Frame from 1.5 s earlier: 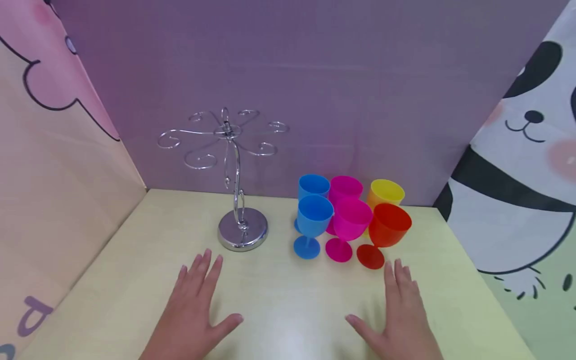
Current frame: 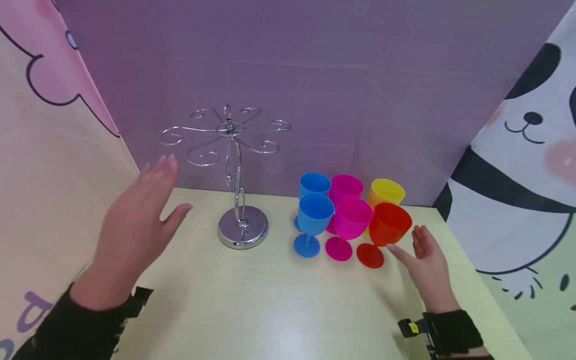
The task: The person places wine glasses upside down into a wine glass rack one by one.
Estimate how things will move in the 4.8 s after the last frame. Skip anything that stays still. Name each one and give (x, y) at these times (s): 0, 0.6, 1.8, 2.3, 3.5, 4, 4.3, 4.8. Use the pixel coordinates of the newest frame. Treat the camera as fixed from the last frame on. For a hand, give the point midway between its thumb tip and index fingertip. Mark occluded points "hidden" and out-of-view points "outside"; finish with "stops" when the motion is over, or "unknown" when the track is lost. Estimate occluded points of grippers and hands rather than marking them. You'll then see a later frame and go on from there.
red plastic wine glass: (385, 232) (385, 231) (393, 235) (403, 234) (365, 246) (345, 257) (327, 257) (307, 262)
left hand: (184, 189) (194, 162) (202, 156) (195, 152) (201, 157) (207, 160) (212, 161) (215, 161)
right hand: (407, 233) (402, 227) (403, 226) (413, 225) (372, 238) (350, 248) (334, 249) (314, 252)

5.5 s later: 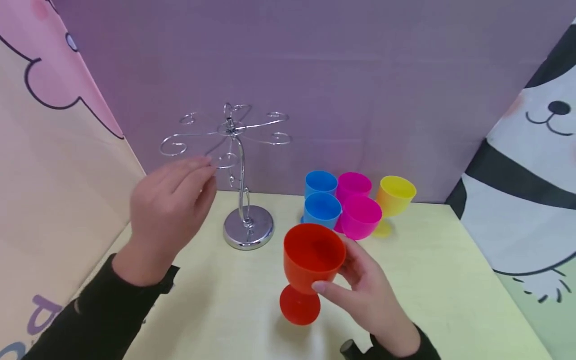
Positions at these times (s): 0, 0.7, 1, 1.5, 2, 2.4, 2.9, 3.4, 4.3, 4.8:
red plastic wine glass: (312, 266) (313, 266) (309, 267) (318, 265) (339, 241) (339, 239) (322, 255) (300, 269) (285, 263) (274, 252)
left hand: (215, 169) (237, 226) (256, 234) (260, 241) (267, 241) (281, 251) (296, 254) (285, 247) (272, 241) (253, 233)
right hand: (319, 254) (320, 255) (317, 256) (327, 254) (351, 241) (355, 242) (335, 256) (308, 270) (308, 269) (338, 261)

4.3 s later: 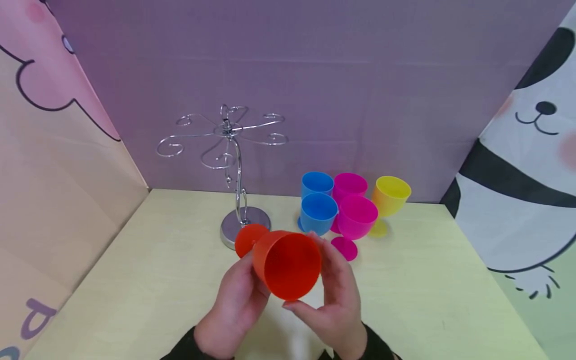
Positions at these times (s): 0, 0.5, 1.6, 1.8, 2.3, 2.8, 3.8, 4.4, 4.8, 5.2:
red plastic wine glass: (282, 262) (271, 251) (270, 264) (270, 270) (270, 276) (271, 276) (304, 247) (305, 247) (305, 246) (303, 241)
left hand: (269, 240) (250, 233) (256, 241) (263, 250) (263, 260) (265, 257) (277, 251) (291, 255) stops
right hand: (304, 266) (333, 258) (303, 264) (293, 272) (280, 284) (279, 284) (308, 259) (309, 257) stops

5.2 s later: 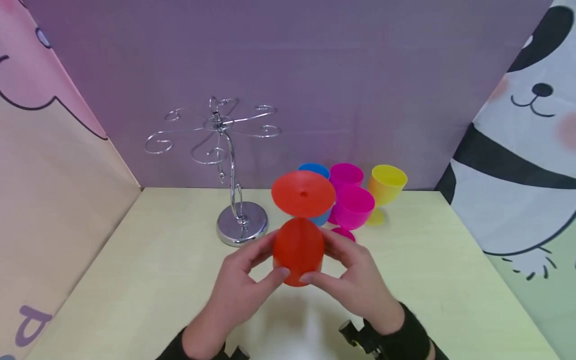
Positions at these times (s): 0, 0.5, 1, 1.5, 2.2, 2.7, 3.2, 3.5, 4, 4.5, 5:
red plastic wine glass: (300, 236) (293, 213) (270, 195) (257, 187) (245, 185) (236, 188) (227, 186) (223, 188) (223, 193) (236, 190) (243, 185)
left hand: (289, 246) (281, 226) (261, 211) (249, 202) (237, 203) (229, 206) (221, 203) (217, 206) (219, 211) (230, 205) (236, 200)
right hand: (305, 248) (296, 226) (274, 208) (262, 198) (252, 198) (243, 201) (233, 199) (230, 201) (233, 207) (244, 203) (249, 197)

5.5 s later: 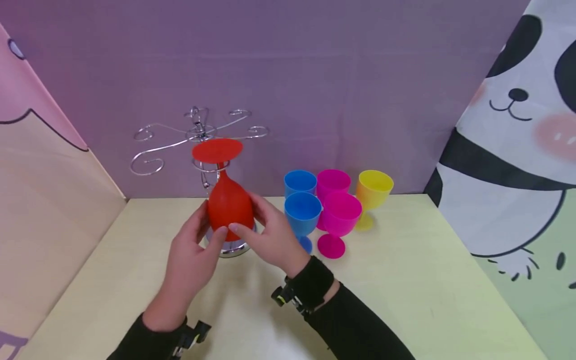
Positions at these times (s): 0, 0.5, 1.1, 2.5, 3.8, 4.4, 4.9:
pink plastic wine glass: (339, 221) (339, 221) (339, 221) (339, 221) (339, 220) (341, 222) (356, 218)
left hand: (222, 213) (224, 219) (215, 218) (179, 214) (147, 171) stops
right hand: (236, 207) (238, 213) (251, 215) (337, 207) (343, 207) (344, 208) (364, 202)

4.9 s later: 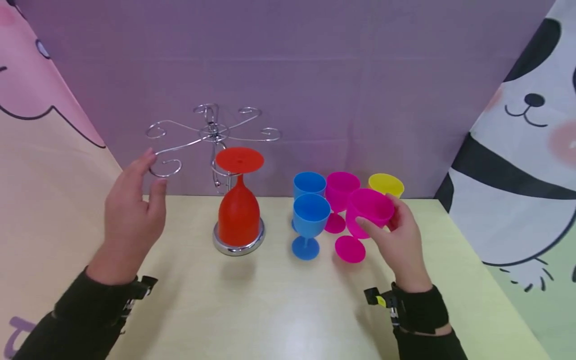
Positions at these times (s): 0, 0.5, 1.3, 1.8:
pink plastic wine glass: (365, 220) (373, 221) (337, 242) (319, 255)
left hand: (160, 165) (166, 168) (176, 173) (184, 174)
right hand: (374, 205) (383, 204) (345, 225) (326, 236)

